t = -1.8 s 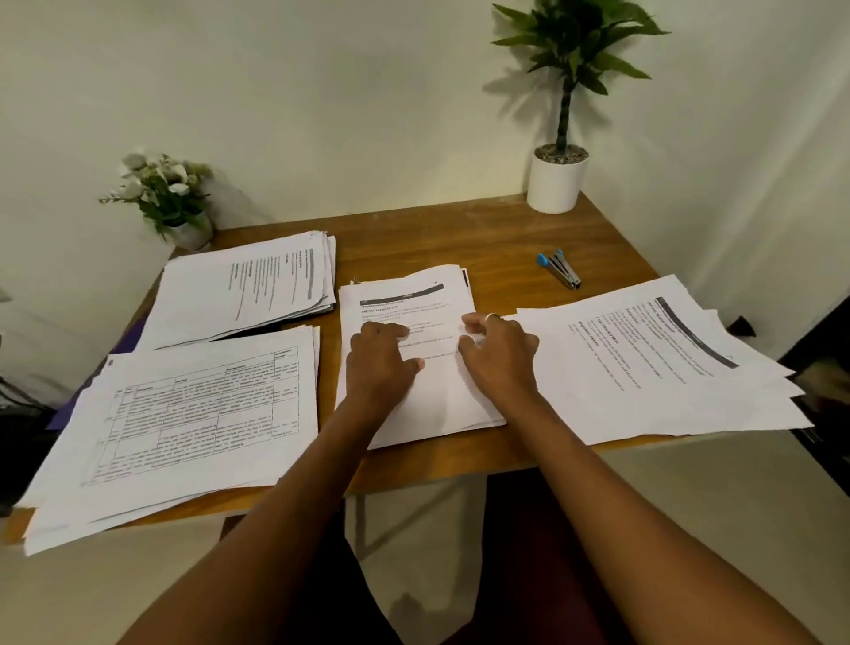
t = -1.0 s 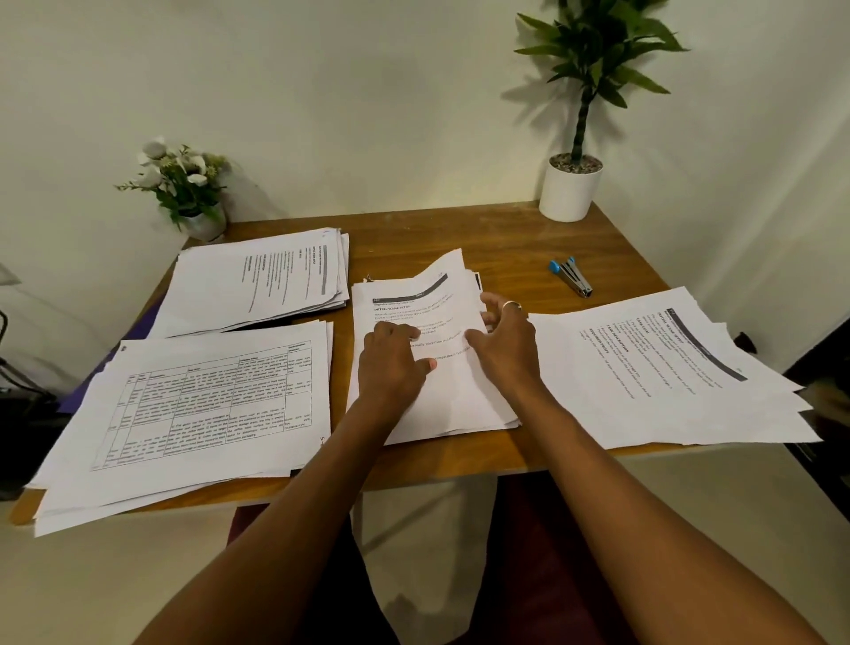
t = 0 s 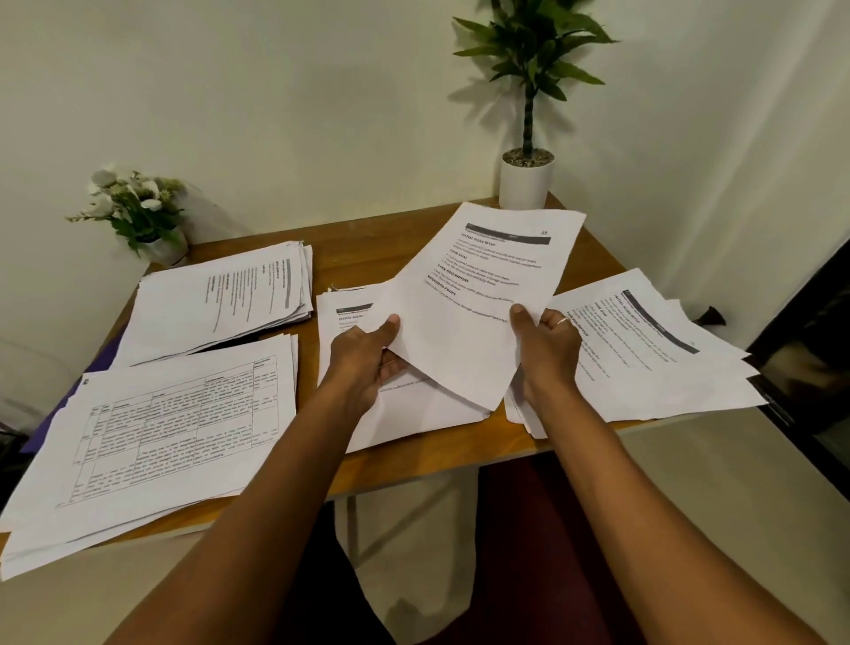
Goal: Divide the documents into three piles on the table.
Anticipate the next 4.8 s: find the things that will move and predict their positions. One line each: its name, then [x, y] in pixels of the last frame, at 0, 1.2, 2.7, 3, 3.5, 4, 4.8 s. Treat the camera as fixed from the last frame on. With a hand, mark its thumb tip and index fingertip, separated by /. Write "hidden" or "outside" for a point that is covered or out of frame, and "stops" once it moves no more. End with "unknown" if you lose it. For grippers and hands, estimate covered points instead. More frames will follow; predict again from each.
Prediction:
white text sheet with thin dark header: [471, 295] [597, 338] [592, 345] [592, 345] [592, 345] [592, 345] hidden
white text sheet with thin dark header: [398, 399] [398, 399] [389, 349] [388, 347] [392, 329] [463, 290] [586, 314]
left hand: [399, 321]/[391, 324] [504, 346]/[510, 354] [367, 348]/[370, 343] [360, 340]/[363, 333] [367, 351]/[360, 336] [393, 336]/[390, 329] [507, 335]/[500, 325]
right hand: [518, 307]/[519, 307] [523, 311]/[516, 296] [439, 329]/[448, 329] [448, 323]/[454, 318] [469, 308]/[471, 306] [531, 315]/[546, 296] [529, 329]/[566, 297]

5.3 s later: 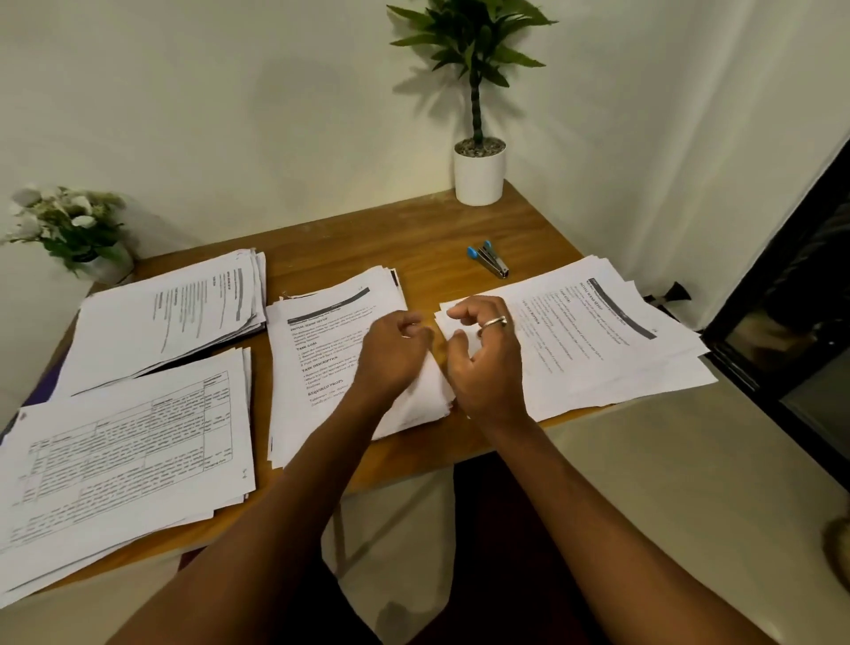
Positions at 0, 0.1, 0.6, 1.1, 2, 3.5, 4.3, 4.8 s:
white text sheet with thin dark header: [343, 362] [343, 362] [329, 363] [360, 320] [443, 293] [559, 334] stops
white text sheet with thin dark header: hidden hidden hidden [354, 429] [354, 429] [347, 359] [366, 325] [410, 302]
left hand: [424, 322]/[419, 308] [384, 325]/[382, 311] [337, 349]/[337, 340] [310, 346]/[293, 332] [379, 339]/[367, 333] [331, 356]/[328, 346] [316, 356]/[314, 345] [329, 349]/[294, 340]
right hand: [453, 327]/[456, 309] [424, 338]/[424, 314] [390, 346]/[397, 317] [414, 330]/[427, 306] [479, 315]/[538, 286] [385, 350]/[392, 319] [405, 323]/[417, 317] [458, 308]/[453, 305]

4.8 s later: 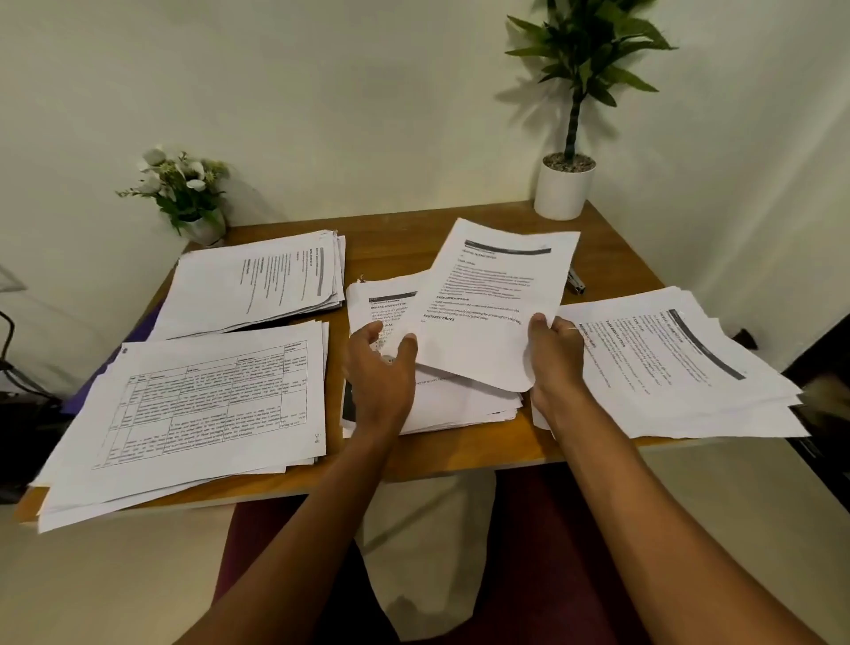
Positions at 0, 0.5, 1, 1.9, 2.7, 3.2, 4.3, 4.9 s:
white text sheet with thin dark header: [489, 303] [511, 329] [553, 346] [615, 363] [629, 362] stops
white text sheet with thin dark header: [398, 319] [398, 319] [398, 319] [398, 319] [398, 319] [425, 339] [491, 296] [569, 318]
left hand: [409, 335]/[376, 322] [447, 334]/[404, 321] [490, 345]/[445, 302] [527, 357]/[504, 305] [458, 332]/[464, 310] [417, 360]/[414, 340] [418, 340]/[385, 323] [479, 337]/[473, 332]
right hand: [537, 316]/[531, 312] [529, 335]/[559, 320] [592, 332]/[647, 313] [591, 326]/[627, 304] [517, 335]/[524, 311] [464, 339]/[482, 311] [548, 325]/[549, 320] [611, 327]/[684, 312]

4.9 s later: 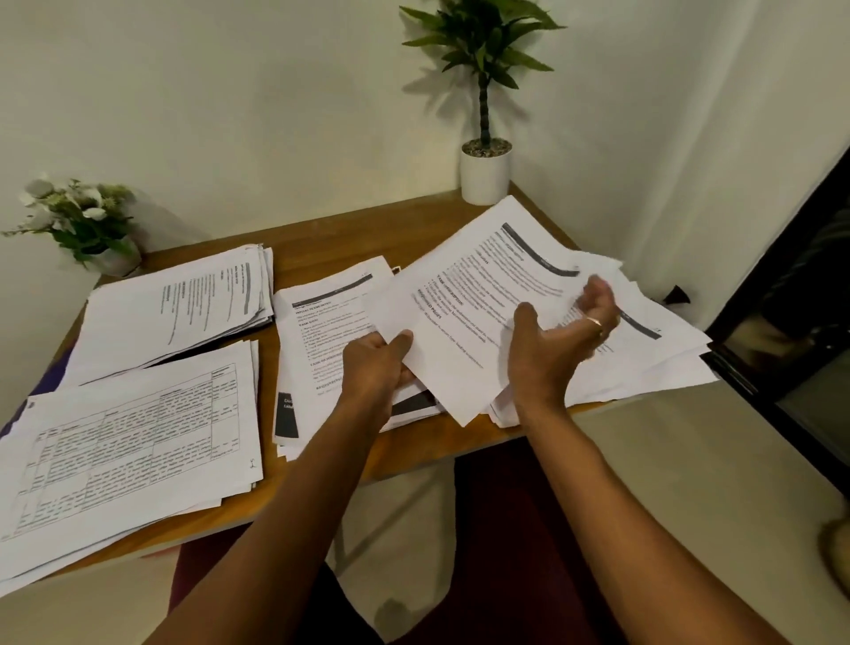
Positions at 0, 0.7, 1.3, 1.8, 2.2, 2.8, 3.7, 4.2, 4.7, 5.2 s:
white text sheet with thin dark header: [475, 303] [549, 322] [542, 332] [542, 332] [542, 332] [542, 332] hidden hidden hidden hidden
white text sheet with thin dark header: [332, 339] [332, 339] [332, 339] [336, 330] [369, 313] [457, 338] [547, 331] [512, 330] stops
dark-banded sheet numbered 2939: [288, 415] [288, 415] [288, 415] [288, 415] [288, 415] [288, 415] [288, 415] [288, 415] [254, 352] [284, 343]
left hand: [407, 333]/[403, 328] [478, 319]/[470, 317] [344, 352]/[337, 335] [348, 352]/[348, 345] [352, 341]/[367, 367] [375, 352]/[370, 338] [446, 327]/[444, 318] [334, 356]/[332, 346] [328, 354]/[328, 344] [313, 356]/[309, 343]
right hand: [526, 305]/[589, 281] [495, 327]/[501, 309] [400, 345]/[406, 315] [403, 330]/[412, 323] [421, 314]/[424, 298] [505, 317]/[564, 304] [484, 335]/[489, 311] [395, 346]/[407, 315] [385, 339]/[402, 334] [401, 328]/[413, 334]

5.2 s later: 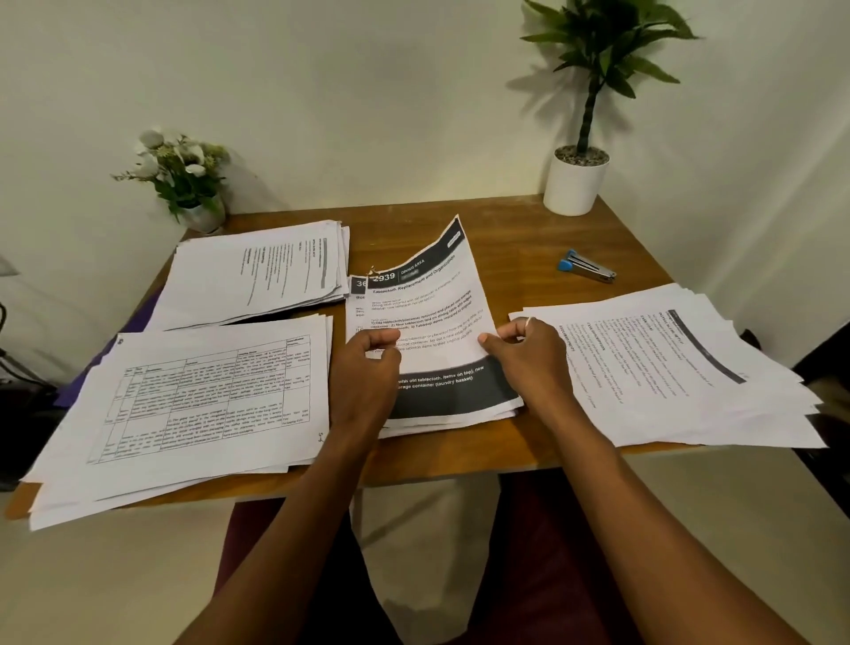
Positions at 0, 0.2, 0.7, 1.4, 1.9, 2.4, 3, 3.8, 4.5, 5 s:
dark-banded sheet numbered 2939: [432, 332] [446, 314] [476, 272] [463, 275] [462, 275] [495, 250] [551, 230] [511, 211] stops
small blue and silver stapler: [586, 266] [586, 266] [586, 266] [573, 259] [562, 285] [589, 279] stops
dark-banded sheet numbered 3667: [357, 299] [357, 299] [357, 299] [357, 299] [357, 299] [357, 299] [357, 299] [426, 338] [463, 278] [544, 245]
left hand: [392, 342]/[390, 329] [387, 344]/[381, 328] [403, 329]/[394, 321] [398, 326]/[389, 317] [396, 324]/[389, 314] [389, 323]/[385, 307] [399, 329]/[398, 315] [400, 333]/[400, 319] [388, 322]/[395, 313] [394, 337]/[404, 333]
right hand: [483, 329]/[495, 338] [503, 321]/[508, 323] [524, 315]/[534, 301] [565, 261]/[572, 265] [552, 268]/[559, 269] [517, 279]/[519, 278] [553, 256]/[563, 250] [457, 315]/[472, 299] [503, 290]/[503, 285] [545, 265]/[565, 256]

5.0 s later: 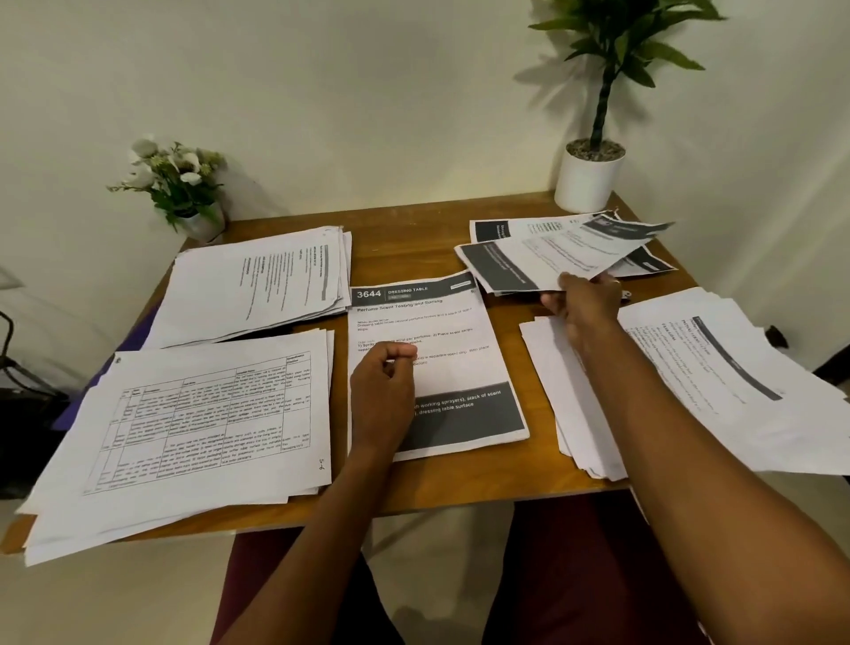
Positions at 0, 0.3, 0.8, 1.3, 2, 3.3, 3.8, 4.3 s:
dark-banded sheet numbered 3644: [432, 359] [432, 359] [432, 359] [428, 357] [452, 313] [588, 266] stops
dark-banded sheet numbered 3087: hidden hidden hidden hidden [431, 438] [422, 355] [422, 351] [495, 299]
left hand: [398, 353]/[408, 348] [398, 352]/[408, 348] [395, 354]/[407, 350] [397, 351]/[405, 344] [380, 324]/[385, 320] [472, 394]/[455, 401] [495, 411]/[467, 401] [440, 380]/[407, 347]
right hand: [558, 271]/[580, 261] [555, 277]/[575, 264] [482, 325]/[485, 321] [457, 335]/[476, 314] [515, 304]/[508, 298] [502, 326]/[503, 338] [477, 340]/[481, 344] [555, 313]/[551, 303]

